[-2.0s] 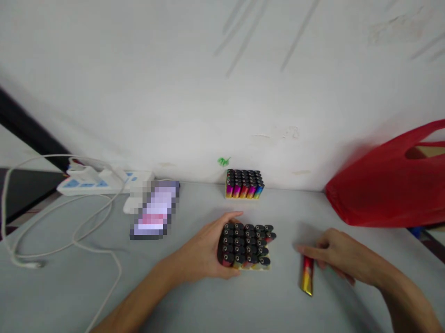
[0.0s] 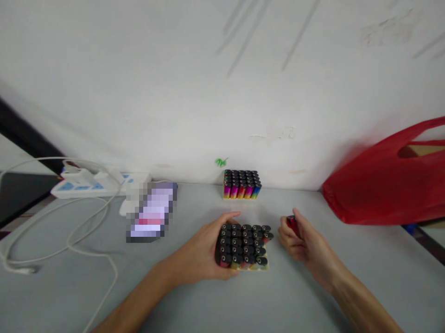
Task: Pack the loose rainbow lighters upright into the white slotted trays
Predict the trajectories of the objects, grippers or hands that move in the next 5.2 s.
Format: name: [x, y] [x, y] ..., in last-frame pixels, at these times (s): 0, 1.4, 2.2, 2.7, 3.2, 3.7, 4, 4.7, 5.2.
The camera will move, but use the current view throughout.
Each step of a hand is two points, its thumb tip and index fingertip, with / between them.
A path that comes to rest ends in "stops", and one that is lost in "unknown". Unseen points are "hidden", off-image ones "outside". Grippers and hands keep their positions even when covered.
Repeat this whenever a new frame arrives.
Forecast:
red and gold rainbow lighter: [293, 228] [294, 233] [286, 231] [274, 244] [269, 243] hidden hidden hidden hidden
white slotted tray of rainbow lighters: [243, 247] [245, 247] [244, 247] [244, 247] [243, 246] [243, 247] [245, 247] [252, 235] [258, 235]
left hand: [237, 278]/[243, 216] [238, 278]/[243, 216] [238, 277]/[243, 215] [237, 279]/[242, 215] [237, 277]/[243, 215] [238, 277]/[244, 215] [237, 277]/[242, 215] [242, 254]/[228, 198] [235, 239]/[233, 206]
right hand: [288, 207]/[293, 237] [290, 217]/[300, 245] [283, 217]/[277, 230] [273, 249]/[266, 242] [274, 245]/[266, 233] [268, 267]/[259, 225] [262, 279]/[253, 232] [265, 263]/[257, 223] [270, 261]/[260, 222]

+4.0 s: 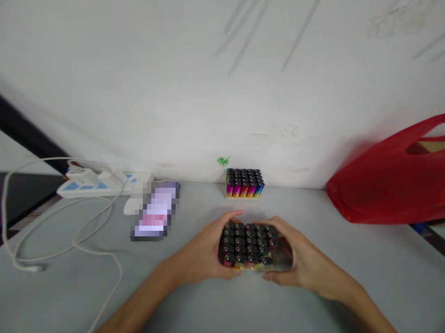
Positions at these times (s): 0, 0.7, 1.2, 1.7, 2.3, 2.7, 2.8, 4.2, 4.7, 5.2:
white slotted tray of rainbow lighters: [248, 246] [254, 234] [261, 234] [284, 215] [287, 208] hidden hidden [259, 196] stops
white slotted tray of rainbow lighters: [245, 183] [245, 183] [245, 183] [245, 183] [247, 186] [256, 175] stops
left hand: [240, 277]/[244, 214] [245, 254]/[230, 197] [238, 238]/[235, 205] [239, 240]/[232, 221] [241, 244]/[234, 227] [234, 217]/[225, 196] [236, 214]/[228, 200] [241, 224]/[237, 227] [239, 235]/[243, 213] [237, 231]/[243, 212]
right hand: [266, 278]/[255, 231] [268, 263]/[259, 223] [273, 261]/[263, 221] [287, 236]/[288, 211] [280, 220]/[291, 207] unknown

